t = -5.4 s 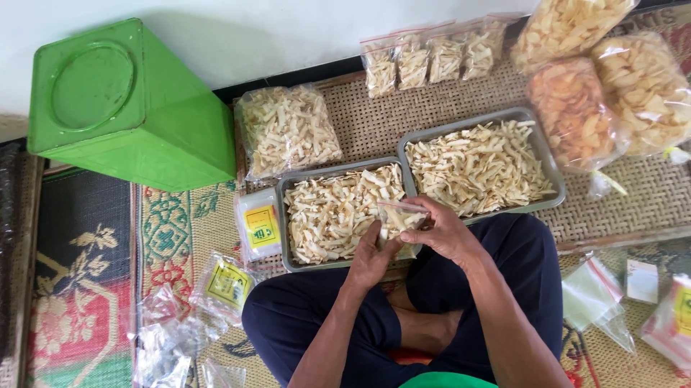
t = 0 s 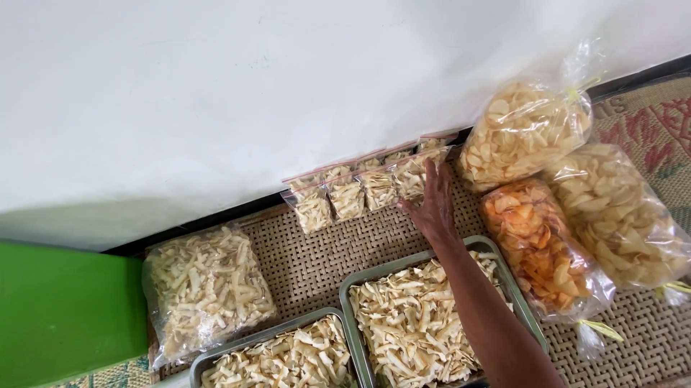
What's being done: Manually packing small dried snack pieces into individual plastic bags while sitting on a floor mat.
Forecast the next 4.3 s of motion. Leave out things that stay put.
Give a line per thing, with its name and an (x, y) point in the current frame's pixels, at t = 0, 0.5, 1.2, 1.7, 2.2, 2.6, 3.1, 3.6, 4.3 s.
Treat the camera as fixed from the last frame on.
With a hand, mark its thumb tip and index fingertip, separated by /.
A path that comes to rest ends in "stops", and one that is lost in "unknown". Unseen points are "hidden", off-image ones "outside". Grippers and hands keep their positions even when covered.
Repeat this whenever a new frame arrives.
small filled zip bag of snack strips: (430, 166) (434, 165) (430, 204) stops
right hand: (395, 200)/(427, 156) (402, 200)/(434, 155) (433, 357)/(441, 337) outside outside outside outside outside outside

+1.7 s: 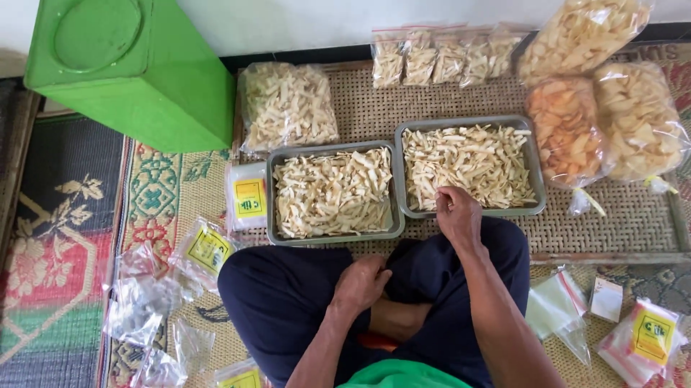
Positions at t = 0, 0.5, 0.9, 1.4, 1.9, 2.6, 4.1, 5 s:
small clear zip bag: hidden hidden hidden hidden hidden (187, 317) (191, 293) (326, 227)
left hand: (385, 275)/(380, 273) (361, 307)/(358, 307) (365, 300)/(361, 287) (418, 291)/(416, 290) (300, 353)/(303, 348) (199, 285)/(180, 277) (180, 287)/(176, 286) (330, 233)/(340, 237)
right hand: (440, 197)/(439, 190) (389, 203)/(392, 198) (224, 243)/(222, 236) (209, 265)/(207, 260) (205, 261)/(210, 253) (217, 261)/(220, 254) (197, 266)/(195, 270) (339, 237)/(344, 246)

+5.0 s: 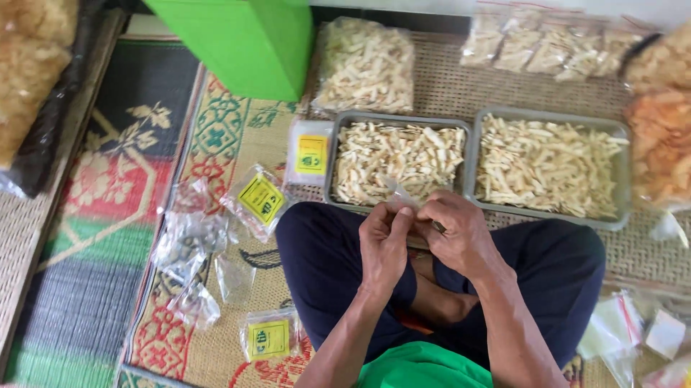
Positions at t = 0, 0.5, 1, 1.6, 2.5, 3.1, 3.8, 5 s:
small clear zip bag: (403, 200) (448, 219) (437, 225) (436, 236) (441, 231) (439, 228) (453, 202) (447, 206)
left hand: (406, 208)/(414, 213) (443, 223)/(448, 232) (446, 229)/(438, 245) (445, 249)/(442, 254) (434, 243)/(439, 249) (434, 241)/(437, 247) (445, 220)/(437, 235) (425, 225)/(420, 229)
right hand: (414, 213)/(418, 223) (459, 224)/(455, 222) (436, 253)/(441, 243) (440, 252)/(440, 251) (450, 238)/(444, 245) (445, 235)/(441, 245) (447, 223)/(444, 227) (473, 216)/(470, 209)

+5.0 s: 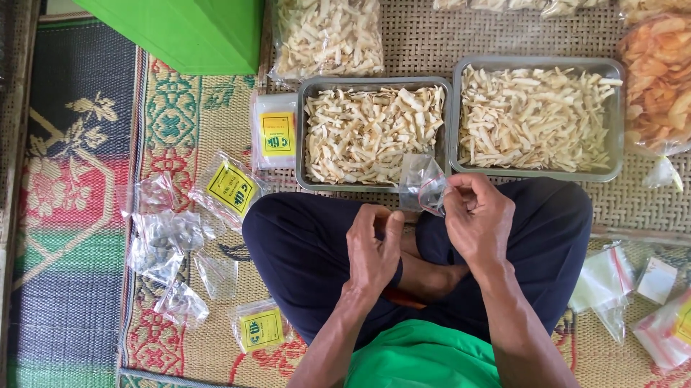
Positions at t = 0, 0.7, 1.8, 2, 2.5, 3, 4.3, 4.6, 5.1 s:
small clear zip bag: (422, 184) (417, 199) (400, 201) (401, 199) (391, 182) (373, 166) (358, 156) (363, 159) (369, 162)
pinch of pale dried snack strips: hidden hidden hidden hidden hidden hidden hidden (405, 166) (424, 158)
left hand: (397, 213)/(392, 217) (430, 221)/(412, 168) (416, 221)/(408, 171) (414, 220)/(414, 178) (404, 205)/(403, 161) (399, 187)/(387, 147) (379, 162)/(360, 139) (383, 168)/(364, 142) (391, 170)/(368, 139)
right hand: (451, 193)/(447, 185) (426, 195)/(431, 182) (402, 217)/(392, 195) (402, 212)/(396, 211) (395, 200)/(373, 178) (385, 174)/(377, 164) (387, 168)/(407, 168) (398, 168)/(411, 160) (420, 158)/(424, 155)

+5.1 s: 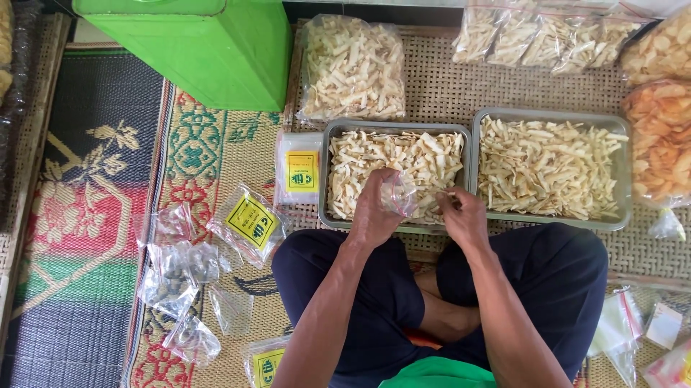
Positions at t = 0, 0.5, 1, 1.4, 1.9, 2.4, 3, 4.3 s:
pinch of pale dried snack strips: (443, 194) (435, 191) (423, 190) hidden hidden hidden hidden hidden
left hand: (420, 205)/(397, 174) (417, 211)/(402, 174) (416, 217)/(406, 178) (416, 215)/(405, 177) (420, 215)/(405, 173) (420, 213)/(405, 172) (423, 217)/(409, 176) (358, 172)/(366, 179)
right hand: (440, 193)/(442, 191) (435, 193)/(439, 201) (416, 200)/(421, 207) (419, 198)/(416, 194) (431, 198)/(430, 193) (425, 200)/(423, 205) (417, 199)/(423, 175) (429, 189)/(414, 192)

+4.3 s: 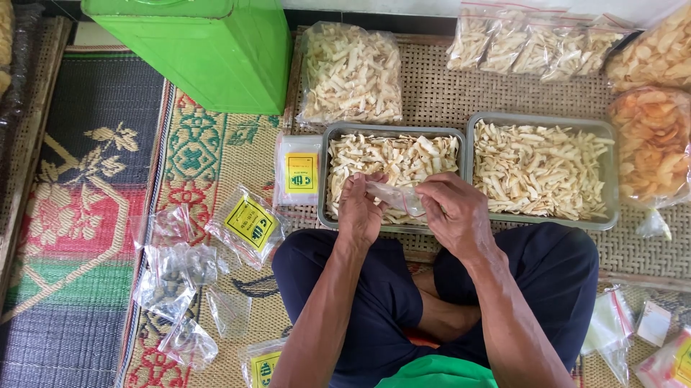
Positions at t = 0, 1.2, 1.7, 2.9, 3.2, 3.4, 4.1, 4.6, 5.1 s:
small clear zip bag: (394, 197) (375, 200) (376, 203) (375, 202) (376, 202) (375, 202) (376, 203) stops
pinch of pale dried snack strips: hidden (430, 209) (424, 207) (389, 211) (388, 210) (394, 209) (390, 214) (391, 211) hidden
left hand: (357, 174)/(365, 181) (354, 176)/(375, 178) (348, 177)/(363, 185) (344, 177)/(373, 180) (346, 177)/(375, 182) (347, 177)/(374, 181) (351, 177)/(376, 181) (352, 179)/(377, 184) (356, 179)/(385, 185)
right hand: (427, 189)/(413, 192) (425, 216)/(436, 205) (421, 213)/(427, 206) (388, 211)/(390, 207) (391, 215)/(395, 212) (400, 212)/(404, 211) (403, 213)/(391, 207) (405, 212)/(393, 217) (393, 214)/(383, 214)

